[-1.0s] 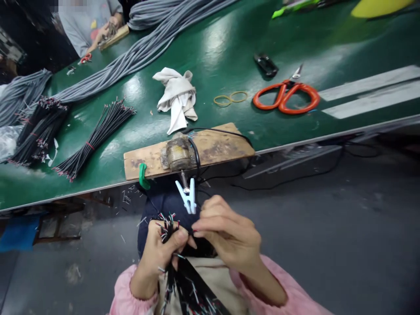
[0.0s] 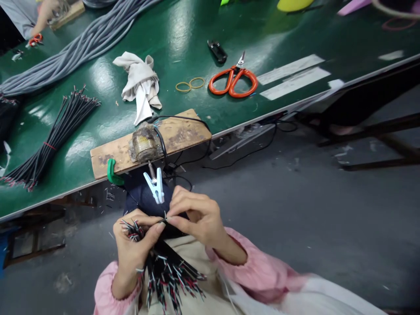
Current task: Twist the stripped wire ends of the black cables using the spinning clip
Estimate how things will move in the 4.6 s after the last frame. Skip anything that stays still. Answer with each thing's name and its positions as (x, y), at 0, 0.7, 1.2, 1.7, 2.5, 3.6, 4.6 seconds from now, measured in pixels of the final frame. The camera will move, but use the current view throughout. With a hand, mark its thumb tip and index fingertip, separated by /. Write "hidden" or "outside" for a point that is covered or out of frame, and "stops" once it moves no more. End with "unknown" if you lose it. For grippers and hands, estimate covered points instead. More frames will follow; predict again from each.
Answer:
bundle of black cables with red band: (164, 260) (163, 248) (164, 265) (172, 265) (167, 272) (165, 248) (172, 262)
left hand: (163, 220)/(163, 223) (159, 207)/(160, 212) (171, 218)/(172, 238) (163, 218)/(160, 225) (161, 222)/(163, 234) (161, 208)/(160, 210) (164, 220)/(163, 229)
right hand: (167, 214)/(166, 220) (155, 165)/(151, 189) (161, 206)/(166, 215) (165, 204)/(166, 219) (163, 215)/(157, 220) (158, 163)/(148, 193) (166, 210)/(173, 224)

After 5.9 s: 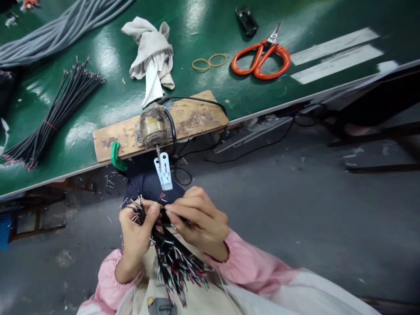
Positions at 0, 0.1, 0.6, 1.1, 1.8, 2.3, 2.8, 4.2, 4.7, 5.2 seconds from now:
bundle of black cables with red band: (169, 249) (169, 248) (172, 251) (170, 244) (170, 247) (172, 245) (169, 242) (164, 235) (161, 239) (169, 254)
left hand: (159, 200)/(159, 211) (158, 200)/(159, 209) (167, 203)/(163, 214) (163, 202)/(158, 211) (170, 203)/(165, 210) (171, 202)/(167, 207) (169, 200)/(163, 205) (172, 195)/(167, 202) (171, 198)/(165, 204) (181, 210)/(168, 235)
right hand: (170, 209)/(160, 207) (174, 204)/(165, 200) (162, 197)/(158, 205) (157, 200)/(157, 205) (162, 198)/(163, 206) (167, 194)/(172, 199) (174, 167)/(164, 182) (162, 149)/(158, 176) (177, 153)/(160, 179) (163, 206)/(162, 206)

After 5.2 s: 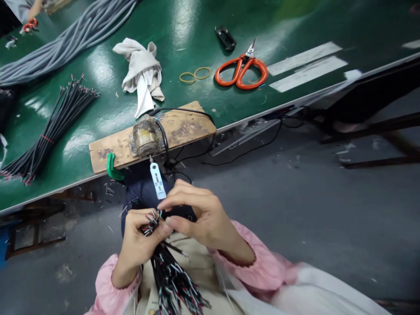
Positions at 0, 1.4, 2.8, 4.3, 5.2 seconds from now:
bundle of black cables with red band: (167, 266) (162, 247) (172, 268) (160, 258) (175, 265)
left hand: (177, 219)/(166, 245) (160, 202)/(160, 210) (161, 211)/(166, 225) (164, 207)/(165, 225) (167, 211)/(163, 227)
right hand: (159, 216)/(158, 216) (155, 161)/(146, 187) (171, 212)/(163, 209) (168, 178)/(161, 191) (171, 207)/(167, 214)

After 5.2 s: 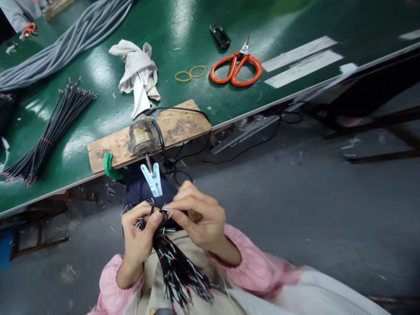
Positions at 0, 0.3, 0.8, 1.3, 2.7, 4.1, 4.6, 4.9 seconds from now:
bundle of black cables with red band: (172, 261) (166, 262) (164, 247) (164, 249) (169, 261) (162, 249) (176, 256) (172, 253)
left hand: (163, 208)/(161, 225) (164, 212)/(170, 225) (158, 202)/(159, 206) (160, 203)/(163, 210) (165, 210)/(167, 220) (160, 203)/(162, 212) (179, 209)/(172, 226) (169, 209)/(159, 218)
right hand: (168, 204)/(164, 212) (168, 210)/(165, 216) (154, 160)/(139, 179) (161, 167)/(149, 185) (166, 210)/(161, 210) (153, 157)/(140, 182) (153, 211)/(157, 213) (152, 203)/(160, 208)

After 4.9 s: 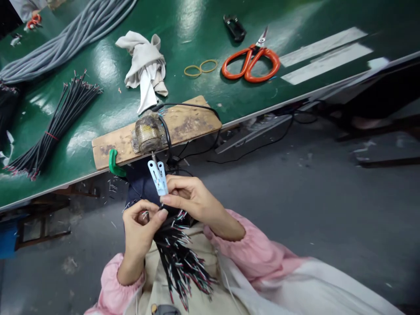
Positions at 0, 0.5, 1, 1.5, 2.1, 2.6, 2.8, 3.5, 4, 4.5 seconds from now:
bundle of black cables with red band: (176, 252) (170, 256) (169, 256) (168, 257) (169, 254) (166, 244) (167, 243) (186, 248) (175, 258) (166, 262)
left hand: (173, 208)/(162, 216) (166, 211)/(164, 222) (161, 210)/(158, 223) (163, 207)/(162, 215) (166, 207)/(166, 212) (163, 197)/(163, 205) (163, 197)/(165, 206) (182, 220)/(177, 217) (167, 213)/(164, 213) (167, 209)/(170, 225)
right hand: (157, 201)/(163, 206) (161, 209)/(162, 211) (163, 204)/(155, 203) (158, 202)/(161, 208) (160, 204)/(170, 207) (155, 159)/(147, 184) (160, 156)/(146, 183) (166, 204)/(171, 209) (164, 202)/(162, 206) (162, 215)/(157, 212)

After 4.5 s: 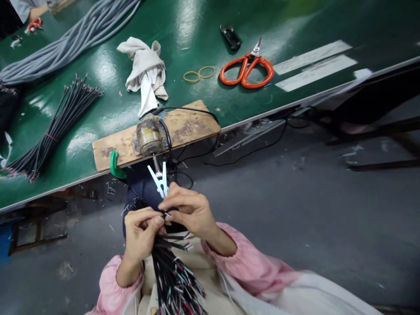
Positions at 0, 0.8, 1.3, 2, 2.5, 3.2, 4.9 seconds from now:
bundle of black cables with red band: (168, 264) (165, 248) (161, 258) (107, 257) (76, 272) (76, 247) (54, 161)
left hand: (168, 211)/(170, 227) (166, 199)/(166, 207) (160, 206)/(160, 213) (47, 232)/(80, 228) (33, 251)/(49, 251) (53, 244)/(71, 233) unknown
right hand: (164, 217)/(158, 214) (161, 162)/(147, 180) (159, 192)/(152, 196) (123, 237)/(113, 225) (84, 271)/(79, 256) (100, 251)/(93, 237) unknown

